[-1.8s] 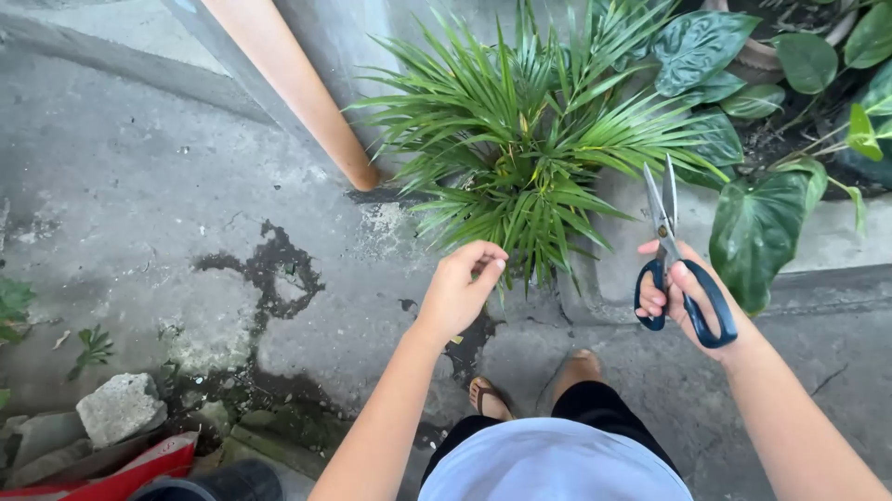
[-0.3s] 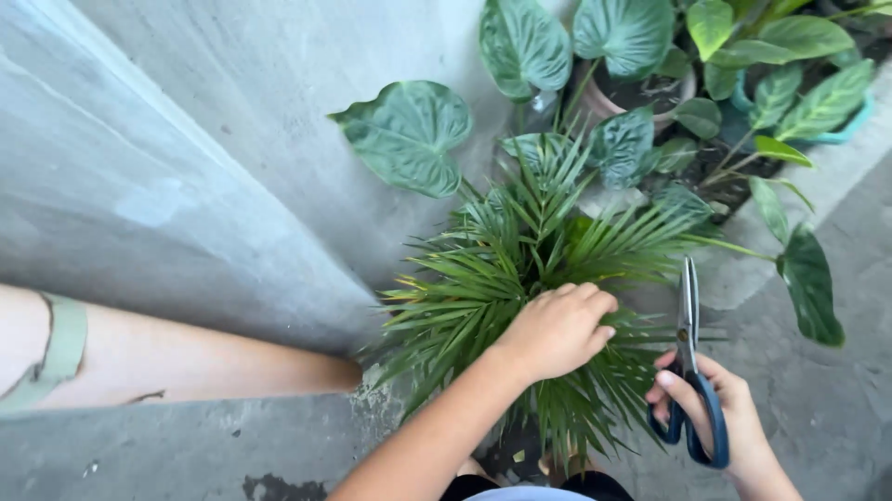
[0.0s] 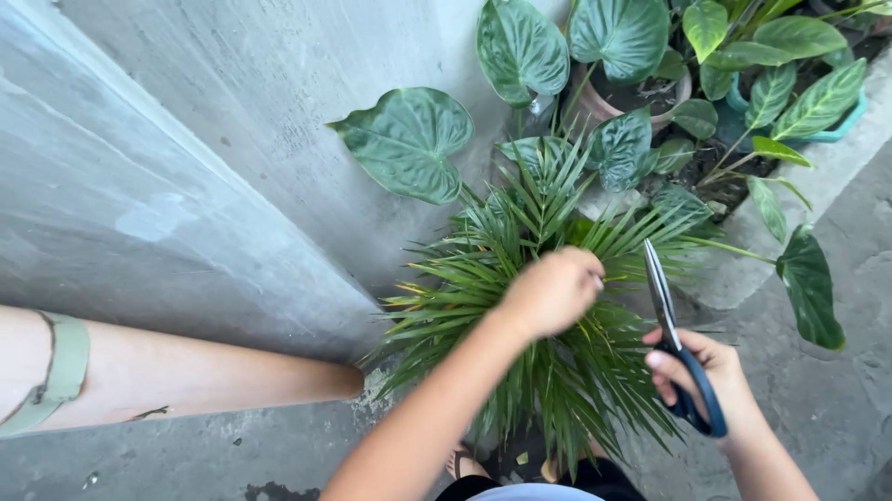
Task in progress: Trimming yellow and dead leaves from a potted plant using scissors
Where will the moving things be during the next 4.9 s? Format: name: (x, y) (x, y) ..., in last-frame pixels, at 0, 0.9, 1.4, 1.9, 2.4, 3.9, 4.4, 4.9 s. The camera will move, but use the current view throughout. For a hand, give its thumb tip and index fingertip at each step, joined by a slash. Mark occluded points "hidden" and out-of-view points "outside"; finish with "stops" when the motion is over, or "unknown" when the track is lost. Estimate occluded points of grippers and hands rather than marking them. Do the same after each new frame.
blue-handled scissors: (673, 345) (642, 165) (609, 160) (599, 151) (592, 148) (806, 262) outside outside
left hand: (595, 279)/(602, 278) (538, 159)/(540, 162) (527, 164)/(532, 167) (528, 161)/(534, 165) (528, 160)/(532, 164) (620, 224)/(620, 221) (875, 177)/(869, 186) (749, 251)/(752, 253)
right hand: (647, 359)/(645, 343) (648, 189)/(644, 160) (626, 183)/(614, 148) (617, 172)/(604, 140) (610, 168)/(597, 143) (814, 267)/(767, 256) outside outside/(876, 260)

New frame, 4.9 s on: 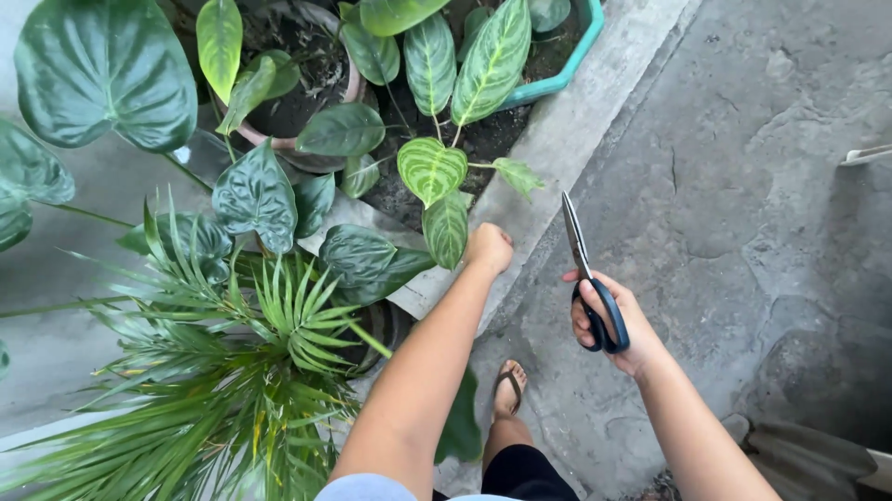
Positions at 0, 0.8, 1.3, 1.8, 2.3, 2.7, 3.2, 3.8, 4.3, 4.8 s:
blue-handled scissors: (585, 278) (273, 366) outside (278, 469) (316, 417) (216, 384) (207, 370) (214, 369) (240, 361) (401, 449)
small pale green leaf piece: hidden hidden hidden hidden hidden hidden (192, 397) (193, 397) (169, 414) (255, 395)
left hand: (507, 245)/(513, 244) (189, 337)/(218, 310) (140, 459)/(167, 439) (239, 392)/(265, 382) (207, 387)/(214, 385) (181, 408)/(188, 397) (187, 400)/(191, 394) (184, 398)/(188, 393) (157, 411)/(140, 417) (246, 392)/(245, 376)
right hand: (584, 278)/(567, 277) (272, 445)/(278, 359) outside (265, 497)/(282, 465) (298, 443)/(314, 421) (217, 435)/(228, 359) (231, 378)/(212, 346) (237, 385)/(232, 349) (225, 403)/(257, 351) (381, 474)/(400, 440)

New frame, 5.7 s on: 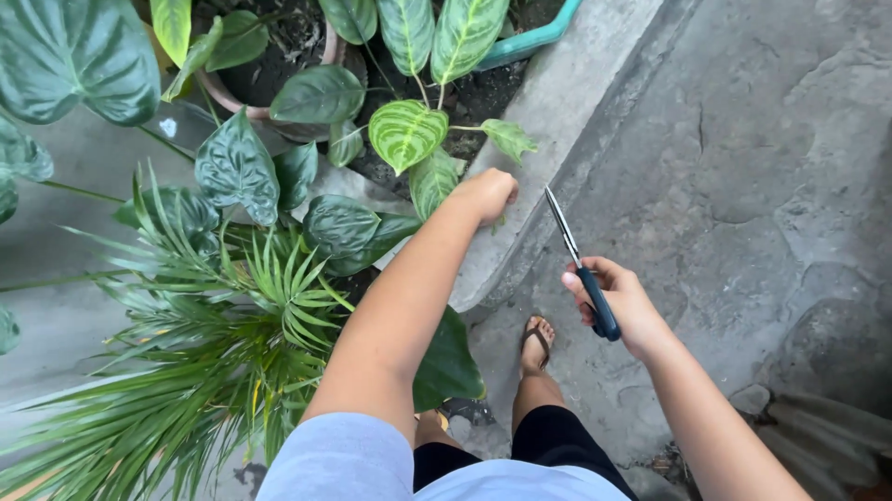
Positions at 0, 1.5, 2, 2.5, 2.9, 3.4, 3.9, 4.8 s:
blue-handled scissors: (580, 267) (239, 413) (232, 385) (232, 373) (248, 357) (256, 366) (258, 370) (253, 396)
long yellow palm leaflet: (220, 422) (220, 422) (220, 422) (220, 422) (220, 422) (220, 422) (220, 422) (226, 448)
left hand: (505, 209)/(510, 206) (228, 426)/(236, 423) (236, 404)/(243, 383) (210, 394)/(229, 404) (234, 413)/(229, 369) (232, 379)/(240, 379) (251, 397)/(246, 390) (255, 413)/(259, 408)
right hand: (564, 278)/(568, 273) (227, 427)/(260, 425) (237, 407)/(251, 398) (239, 389)/(258, 372) (251, 373)/(272, 360) (259, 383)/(282, 368) (259, 390)/(283, 367) (253, 416)/(281, 401)

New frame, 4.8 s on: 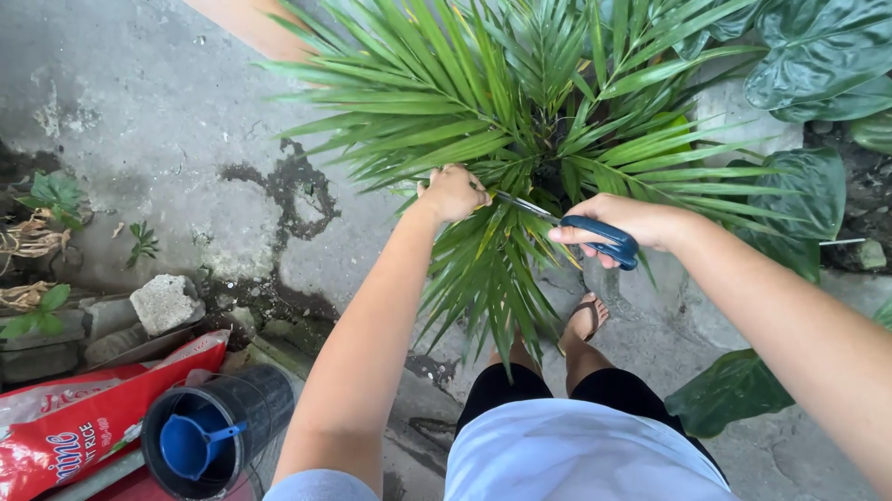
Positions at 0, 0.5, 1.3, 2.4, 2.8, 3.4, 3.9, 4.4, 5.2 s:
blue-handled scissors: (563, 223) (562, 223) (559, 221) (604, 259) outside outside outside outside (601, 279)
long yellow palm leaflet: (489, 223) (488, 226) (489, 225) (487, 203) (580, 242) outside (891, 363) hidden hidden
left hand: (488, 201)/(483, 197) (487, 200)/(484, 199) (482, 204)/(485, 204) (484, 203)/(479, 210) (589, 235)/(593, 227) outside outside (842, 198)/(869, 177) (568, 168)/(587, 176)
right hand: (549, 239)/(571, 253) (552, 243)/(562, 247) (554, 240)/(557, 245) (601, 299)/(597, 267) (844, 397)/(845, 310) outside outside outside (570, 290)/(580, 299)

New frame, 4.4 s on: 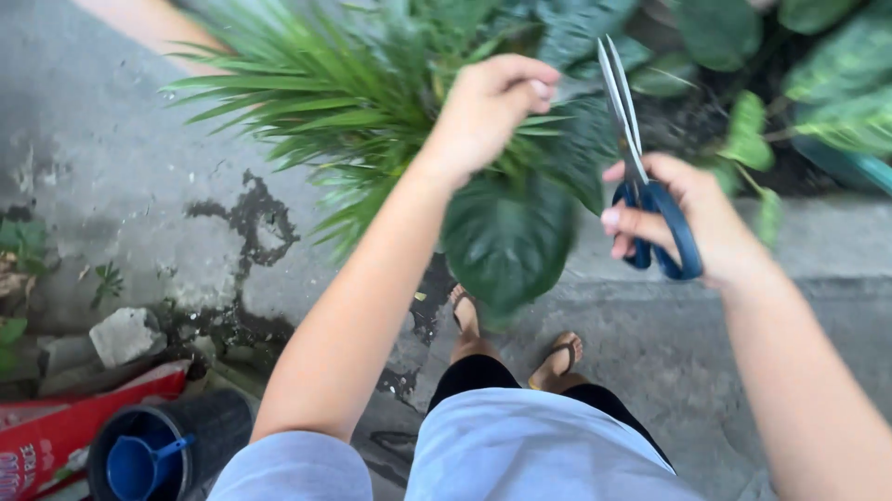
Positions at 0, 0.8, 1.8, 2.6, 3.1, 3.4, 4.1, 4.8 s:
blue-handled scissors: (638, 178) (438, 205) (430, 195) (431, 195) (435, 201) (433, 195) (432, 193) (588, 247)
short yellow leaf tip: hidden hidden (461, 162) (460, 164) (464, 165) (463, 161) (466, 147) (433, 95)
left hand: (540, 94)/(555, 78) (444, 146)/(462, 152) (446, 154)/(449, 157) (441, 144)/(453, 147) (456, 160)/(461, 160) (460, 157)/(464, 157) (462, 143)/(469, 144) (414, 93)/(425, 96)
right hand: (607, 220)/(608, 182) (412, 214)/(429, 226) (406, 193)/(430, 211) (410, 194)/(431, 209) (419, 200)/(438, 213) (413, 192)/(438, 211) (407, 188)/(431, 209) (570, 268)/(561, 258)

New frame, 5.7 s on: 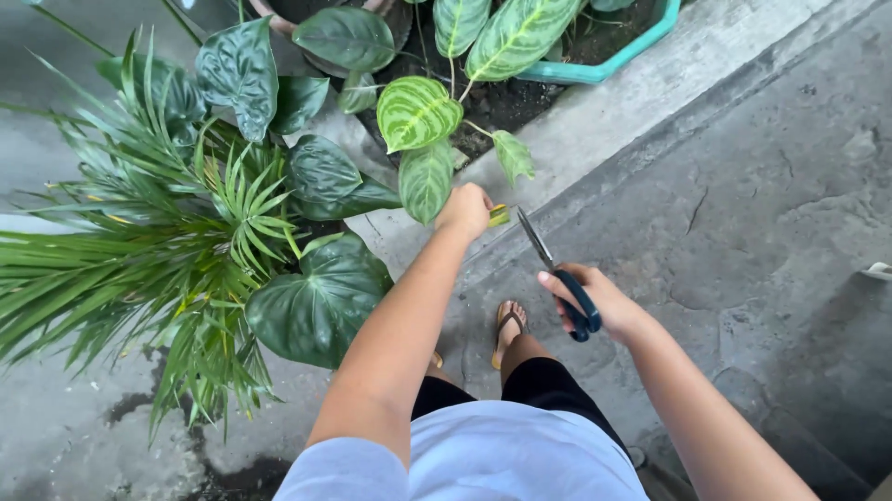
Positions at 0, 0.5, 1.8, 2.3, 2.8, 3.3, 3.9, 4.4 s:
blue-handled scissors: (555, 270) (456, 263) (248, 367) (201, 367) (149, 382) (135, 288) (157, 313) (197, 354)
left hand: (481, 210)/(492, 213) (406, 291)/(410, 277) (205, 278)/(212, 294) (206, 288)/(220, 286) (219, 278)/(230, 276) (217, 274)/(226, 269) (248, 267)/(257, 258) (212, 299)/(224, 293)
right hand: (540, 274)/(546, 292) (475, 283)/(453, 288) (236, 389)/(248, 392) (184, 379)/(195, 394) (111, 412)/(138, 399) (108, 305)/(143, 279) (119, 320)/(173, 297) (156, 375)/(220, 349)

